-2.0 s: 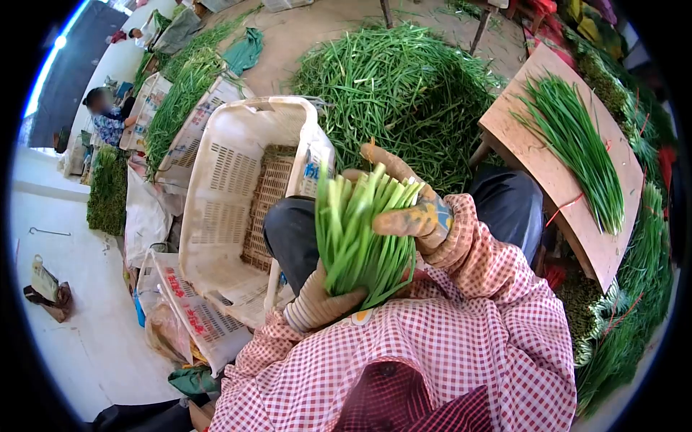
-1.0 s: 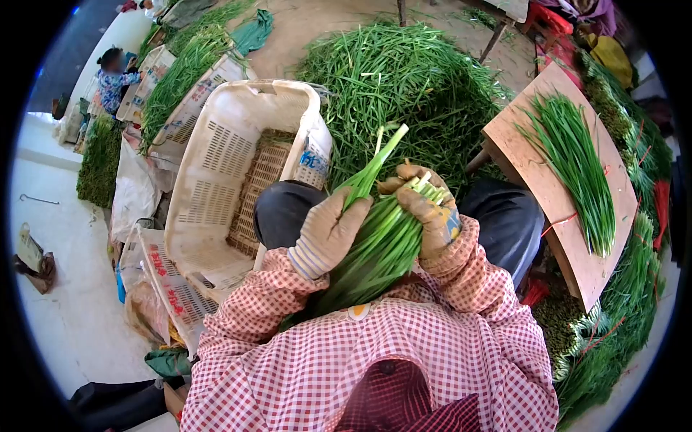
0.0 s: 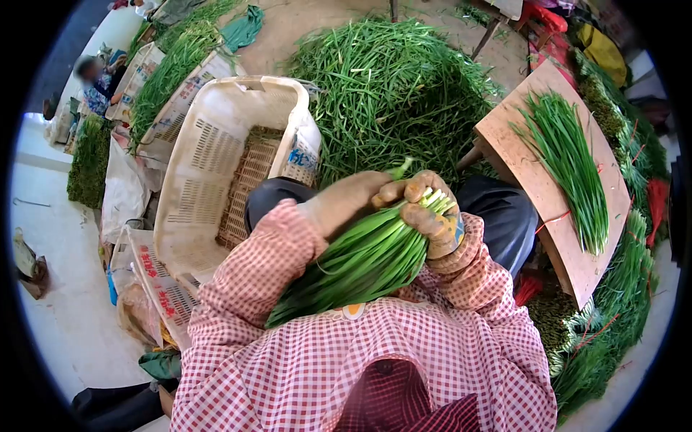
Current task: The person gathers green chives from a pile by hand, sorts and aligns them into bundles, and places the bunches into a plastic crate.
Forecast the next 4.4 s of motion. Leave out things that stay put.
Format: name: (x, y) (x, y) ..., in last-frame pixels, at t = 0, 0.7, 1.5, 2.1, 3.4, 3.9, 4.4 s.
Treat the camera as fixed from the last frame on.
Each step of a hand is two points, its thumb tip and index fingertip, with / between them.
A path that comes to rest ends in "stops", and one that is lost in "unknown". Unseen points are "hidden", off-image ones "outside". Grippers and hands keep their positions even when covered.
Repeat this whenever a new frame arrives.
bunch of green chives: (362, 257) (441, 96) (353, 132) (607, 63) (346, 156) (340, 139) (299, 122)
left hand: (384, 193)/(395, 189) (324, 208)/(341, 192) (333, 184)/(387, 155) (557, 177)/(564, 150) (326, 151)/(349, 93) (323, 117)/(342, 88) (269, 107)/(284, 85)
right hand: (413, 209)/(417, 193) (464, 19)/(472, 11) (380, 330)/(337, 313) (574, 140)/(603, 104) (449, 104)/(409, 95) (432, 230)/(426, 199) (456, 258)/(464, 248)

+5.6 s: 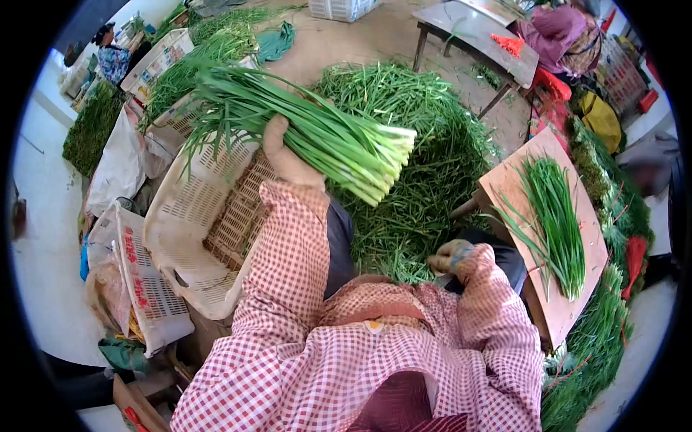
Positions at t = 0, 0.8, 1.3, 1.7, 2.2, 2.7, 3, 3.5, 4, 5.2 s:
bunch of green chives: (306, 127) (340, 129) (371, 114) (444, 167) (467, 264) (470, 257) (469, 256) (458, 261) (476, 267) (442, 118)
left hand: (281, 110)/(297, 90) (362, 156)/(380, 145) (396, 146)/(410, 135) (454, 295)/(464, 272) (434, 302)/(437, 296) (435, 239)/(445, 209) (445, 241)/(433, 230) (438, 222)/(436, 211) (474, 267)/(469, 258) (414, 158)/(411, 154)
right hand: (443, 263)/(436, 245) (381, 236)/(410, 170) (413, 203)/(425, 168) (490, 209)/(500, 176) (504, 328)/(518, 298) (504, 317)/(519, 291) (505, 317)/(518, 288) (509, 321)/(510, 285) (503, 305)/(511, 283) (508, 181)/(497, 151)

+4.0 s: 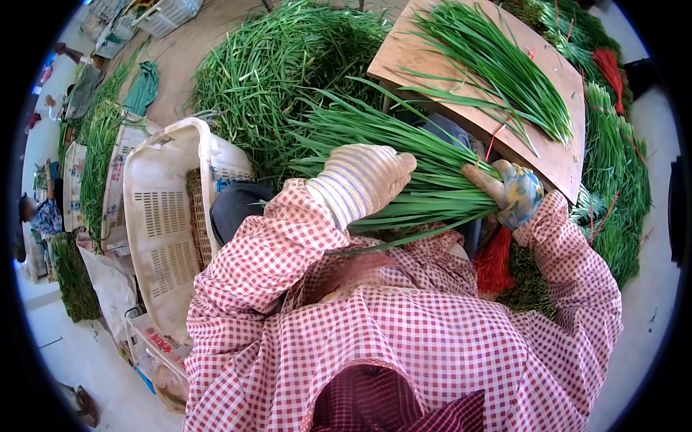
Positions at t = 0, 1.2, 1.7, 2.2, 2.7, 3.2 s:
bunch of green chives: (416, 171) (258, 51) (292, 70) (304, 84) (321, 65) (253, 55)
left hand: (405, 178)/(396, 169) (213, 138)/(212, 136) (215, 121)/(209, 122) (214, 95)/(195, 77) (159, 116)/(154, 107) (372, 189)/(410, 112)
right hand: (475, 198)/(472, 167) (370, 58)/(338, 35) (404, 92)/(368, 60) (444, 124)/(403, 55) (441, 104)/(414, 84) (373, 108)/(346, 41)

